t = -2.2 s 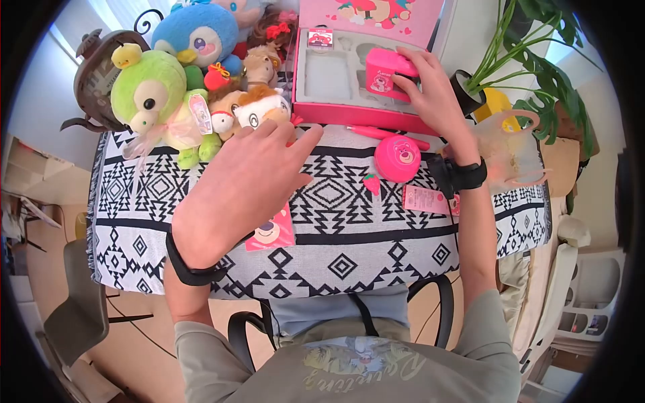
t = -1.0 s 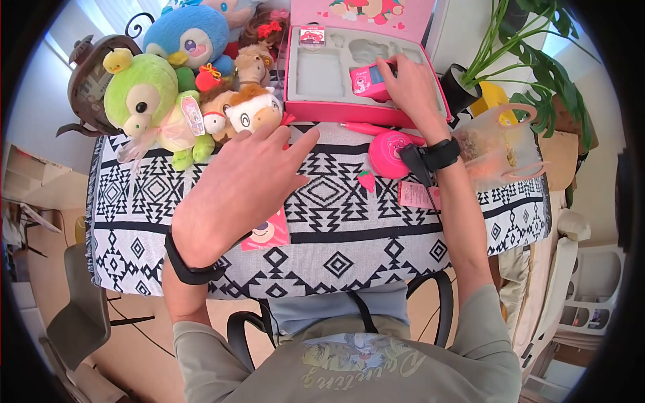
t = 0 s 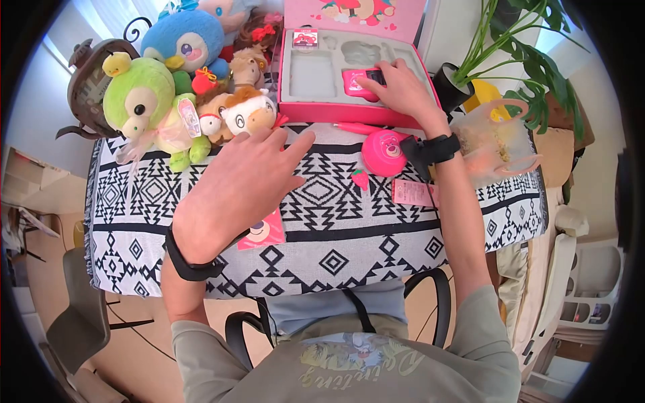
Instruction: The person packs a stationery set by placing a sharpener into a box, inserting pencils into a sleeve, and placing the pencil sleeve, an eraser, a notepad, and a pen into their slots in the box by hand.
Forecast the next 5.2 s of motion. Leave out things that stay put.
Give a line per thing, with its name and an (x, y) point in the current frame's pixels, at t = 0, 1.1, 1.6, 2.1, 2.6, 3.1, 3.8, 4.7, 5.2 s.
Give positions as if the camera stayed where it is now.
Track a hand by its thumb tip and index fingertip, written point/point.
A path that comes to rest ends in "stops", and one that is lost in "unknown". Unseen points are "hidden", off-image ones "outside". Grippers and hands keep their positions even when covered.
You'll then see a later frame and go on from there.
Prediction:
round pink bear case: (384, 152) (384, 152) (378, 154) (369, 38) (354, 47) (356, 49) (361, 54) stops
pink cardboard pencil sleeve: (417, 192) (417, 192) (417, 192) (417, 192) (417, 192) (417, 192) (417, 192) (423, 182) (382, 152)
left hand: (294, 180)/(306, 137) (300, 185)/(315, 144) (305, 190)/(320, 151) (304, 190)/(320, 150) (304, 190)/(316, 151) (305, 191)/(317, 152) (311, 198)/(325, 158) (311, 198)/(326, 162) (373, 203)/(390, 121)
right hand: (363, 80)/(383, 65) (384, 97)/(391, 84) (373, 169)/(379, 131) (356, 38)/(381, 18) (345, 51)/(360, 30) (352, 46)/(358, 32) (375, 126)/(381, 112) (416, 173)/(417, 159) (389, 142)/(403, 111)

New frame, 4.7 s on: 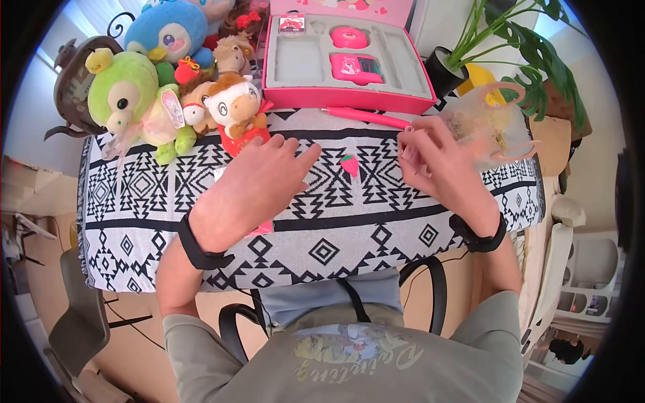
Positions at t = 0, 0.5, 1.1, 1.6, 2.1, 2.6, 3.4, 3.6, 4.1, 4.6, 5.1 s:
pink cardboard pencil sleeve: (415, 167) (368, 135) (298, 142) (318, 109) (241, 79) (329, 144) (335, 160) stops
bunch of pink pencils: hidden hidden hidden (361, 168) (352, 126) (367, 106) (361, 111) (358, 119) (369, 126) (367, 154) (387, 150)
pink pencil: hidden hidden hidden hidden hidden hidden hidden hidden (334, 117) (331, 120) (351, 136)
left hand: (298, 186)/(312, 148) (361, 189)/(377, 102) (294, 152)/(322, 127) (312, 130)/(346, 107) (201, 96)/(228, 57) (297, 154)/(325, 122) (347, 146)/(343, 123) (354, 134)/(350, 131) (346, 134)/(356, 125) (334, 110)/(338, 102) (366, 139)/(364, 131)
right hand: (408, 158)/(408, 143) (376, 124)/(391, 91) (352, 155)/(343, 150) (346, 182)/(344, 185) (375, 163)/(378, 181) (375, 142)/(364, 158) (371, 151)/(361, 168) (363, 166)/(352, 183) (379, 154)/(385, 156) (390, 180)/(400, 172) (387, 175)/(393, 151)

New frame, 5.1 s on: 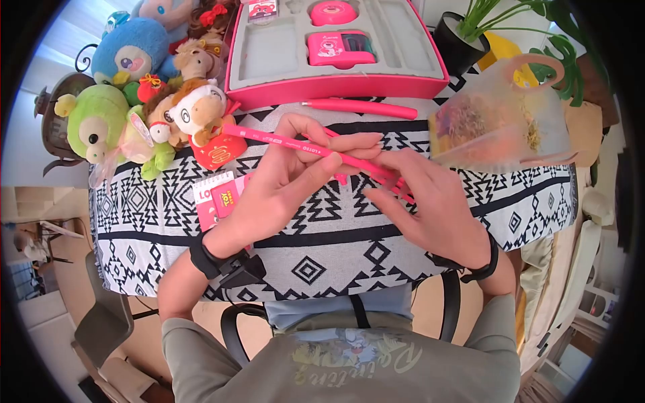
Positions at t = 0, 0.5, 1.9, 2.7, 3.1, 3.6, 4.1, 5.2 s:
pink cardboard pencil sleeve: (237, 194) (237, 194) (292, 159) (288, 169) (290, 179) (269, 154) (284, 178) (271, 183)
pink pencil: (310, 148) (317, 139) (363, 156) hidden hidden hidden hidden hidden
pink pencil: hidden hidden hidden hidden (358, 179) (374, 126) (355, 144) (392, 194)
left hand: (332, 150)/(328, 140) (316, 156)/(324, 125) (307, 171)/(317, 112) (305, 184)/(320, 142) (298, 186)/(311, 149) (291, 164)/(292, 108) (308, 177)/(302, 130) (306, 201)/(319, 159)
right hand: (373, 189)/(381, 158) (370, 200)/(363, 190) (421, 145)/(406, 136) (386, 164)/(378, 152) (375, 191)/(386, 180) (400, 169)/(403, 148) (410, 160)/(391, 151) (384, 171)/(377, 172)

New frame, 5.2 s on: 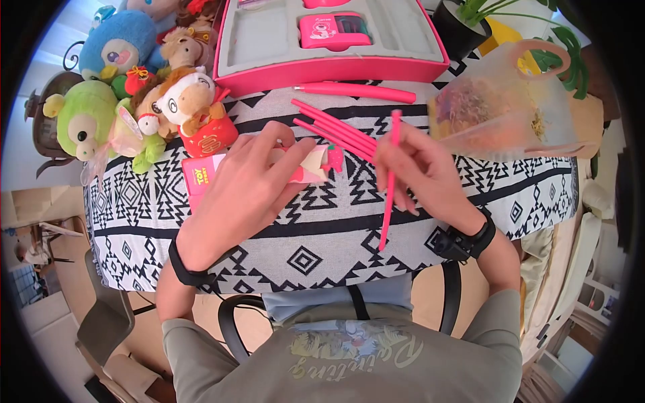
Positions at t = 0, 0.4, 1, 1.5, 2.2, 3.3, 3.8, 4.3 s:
pink cardboard pencil sleeve: (262, 171) (274, 170) (273, 155) (250, 149) (235, 141) (249, 143) (237, 140) (269, 161)
pink pencil: hidden (352, 177) (338, 158) (318, 147) (306, 140) hidden hidden hidden
pink pencil: (390, 181) (378, 198) (391, 181) (396, 162) (379, 139) (323, 155) (312, 150) (345, 179)
left hand: (300, 189)/(312, 145) (312, 188)/(327, 140) (284, 169)/(327, 151) (266, 160)/(305, 143) (265, 156)/(291, 136) (275, 164)/(303, 146) (262, 161)/(289, 145) (292, 183)/(321, 162)
right hand: (382, 156)/(374, 158) (364, 171)/(363, 178) (380, 141)/(380, 157) (423, 134)/(405, 123) (422, 129)/(425, 115) (393, 149)/(390, 132) (397, 143)/(394, 140) (383, 165)/(376, 152)

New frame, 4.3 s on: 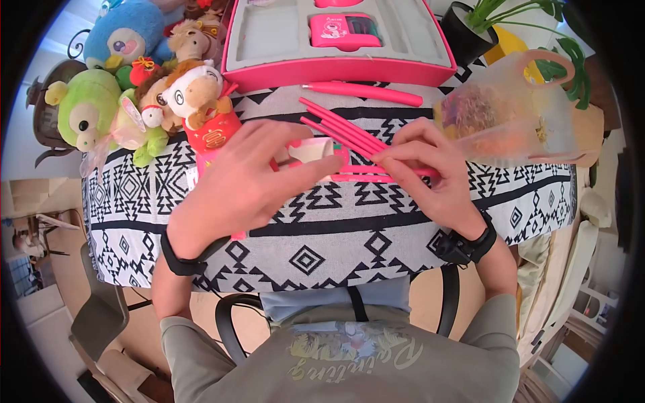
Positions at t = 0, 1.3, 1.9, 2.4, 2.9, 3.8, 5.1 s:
pink cardboard pencil sleeve: (277, 158) (268, 174) (291, 175) (291, 175) (291, 175) (266, 171) (297, 168)
pink pencil: hidden (357, 153) (352, 169) (364, 149) (360, 156) (397, 158) (342, 154)
left hand: (299, 181)/(330, 161) (310, 193)/(332, 149) (290, 154)/(299, 132) (297, 168)/(295, 151) (309, 180)/(309, 160) (307, 190)/(325, 148) (319, 190)/(329, 132)
right hand: (391, 166)/(385, 153) (384, 173)/(394, 163) (391, 172)/(387, 169) (423, 150)/(409, 134) (421, 148)/(411, 130) (460, 142)/(448, 130) (383, 181)/(372, 167)

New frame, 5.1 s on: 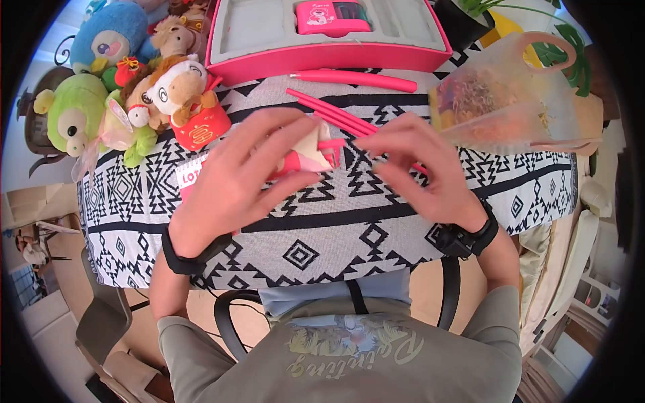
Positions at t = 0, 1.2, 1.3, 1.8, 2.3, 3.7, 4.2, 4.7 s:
pink cardboard pencil sleeve: (282, 161) (276, 160) (278, 166) (288, 173) (290, 177) (278, 154) (289, 167) (272, 152)
pink pencil: hidden (416, 148) (429, 151) (393, 172) (368, 152) hidden hidden hidden
pink pencil: hidden hidden hidden hidden hidden (383, 103) (418, 135) (404, 151)
left hand: (309, 182)/(315, 121) (300, 181)/(311, 123) (303, 187)/(313, 131) (314, 196)/(325, 135) (314, 198)/(325, 141) (298, 167)/(298, 112) (313, 196)/(336, 154) (296, 176)/(322, 146)
right hand: (376, 171)/(363, 156) (397, 155)/(410, 129) (416, 147)/(429, 126) (383, 187)/(384, 154) (405, 160)/(375, 130) (387, 149)/(392, 130) (396, 144)/(402, 132) (403, 156)/(401, 120)

